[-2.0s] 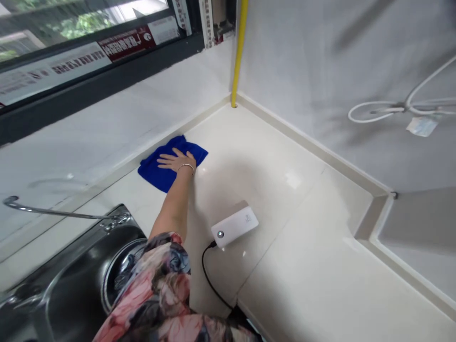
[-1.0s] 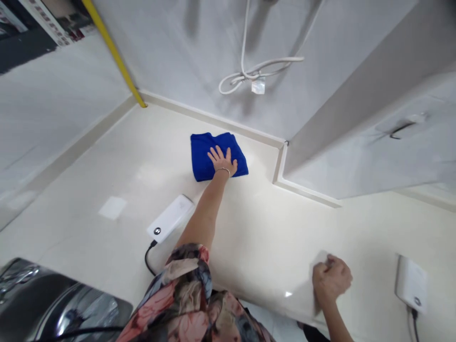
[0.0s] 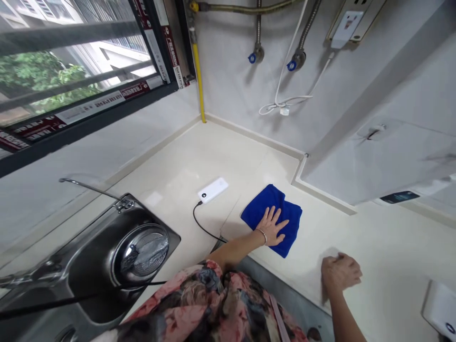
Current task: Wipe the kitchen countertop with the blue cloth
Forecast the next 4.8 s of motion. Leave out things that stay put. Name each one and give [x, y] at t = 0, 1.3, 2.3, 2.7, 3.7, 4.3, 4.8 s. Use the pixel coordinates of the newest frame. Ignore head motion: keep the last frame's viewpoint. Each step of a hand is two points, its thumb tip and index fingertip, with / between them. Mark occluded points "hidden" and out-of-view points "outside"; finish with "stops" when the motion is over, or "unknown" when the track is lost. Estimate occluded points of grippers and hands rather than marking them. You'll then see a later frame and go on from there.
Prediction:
blue cloth: [272, 219] [275, 222] [286, 216] [298, 211] [293, 216] [292, 220] [292, 220]
left hand: [285, 237]/[288, 220] [289, 242]/[291, 224] [300, 240]/[306, 226] [314, 233]/[318, 221] [304, 240]/[311, 228] [303, 247]/[310, 231] unknown
right hand: [333, 259]/[341, 254] [332, 260]/[340, 254] [334, 252]/[339, 244] stops

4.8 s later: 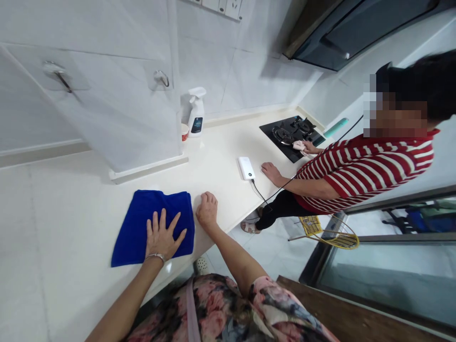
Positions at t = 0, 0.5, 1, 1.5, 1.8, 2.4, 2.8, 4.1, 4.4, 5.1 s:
blue cloth: [155, 226] [155, 226] [155, 226] [155, 221] [156, 214] [156, 236] [163, 243] [105, 235] [96, 225] [23, 232]

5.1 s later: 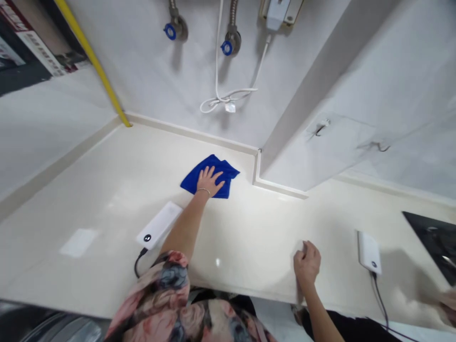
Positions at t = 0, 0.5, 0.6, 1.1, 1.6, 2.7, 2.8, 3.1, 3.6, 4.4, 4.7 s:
blue cloth: [210, 177] [165, 167] [154, 170] [84, 202] [47, 237] [202, 169] [213, 174] [238, 198] [272, 256] [232, 216] [241, 230]
left hand: [224, 182]/[221, 172] [183, 169]/[177, 162] [172, 169]/[165, 162] [108, 188]/[92, 188] [76, 214]/[55, 219] [225, 172]/[214, 161] [234, 180]/[224, 168] [259, 212]/[252, 195] [294, 285]/[293, 256] [246, 223]/[240, 209] [262, 246]/[254, 225]

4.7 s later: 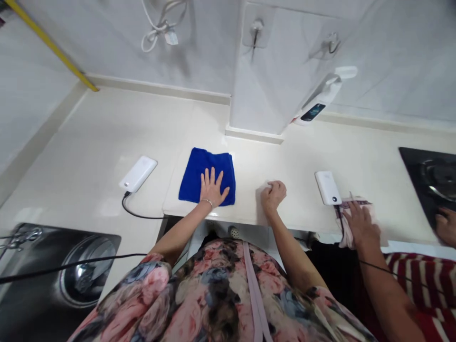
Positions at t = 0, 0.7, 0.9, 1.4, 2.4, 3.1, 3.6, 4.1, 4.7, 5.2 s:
blue cloth: [208, 177] [263, 193] [264, 191] [233, 191] [227, 244] [157, 251] [7, 211] [79, 207] [92, 167] [47, 195]
left hand: [228, 188]/[222, 172] [278, 213]/[282, 195] [276, 209]/[281, 193] [241, 201]/[246, 190] unknown
right hand: [269, 191]/[269, 185] [289, 215]/[284, 211] [286, 214]/[283, 207] [264, 216]/[260, 205] [236, 227]/[230, 226] [153, 255]/[159, 243] outside [79, 210]/[64, 200] [92, 180]/[84, 172] [61, 208]/[36, 210]

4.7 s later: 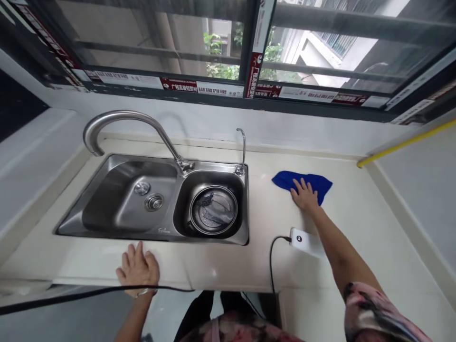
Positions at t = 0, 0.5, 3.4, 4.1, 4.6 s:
blue cloth: [303, 186] [273, 166] [314, 167] [263, 200] [262, 180]
left hand: [147, 251]/[138, 243] [147, 249]/[138, 242] [150, 247]/[137, 236] [143, 249]/[137, 240] [137, 251]/[127, 243]
right hand: [291, 189]/[294, 179] [264, 175]/[261, 162] [296, 163]/[303, 157] [258, 211]/[250, 197] [256, 186]/[251, 174]

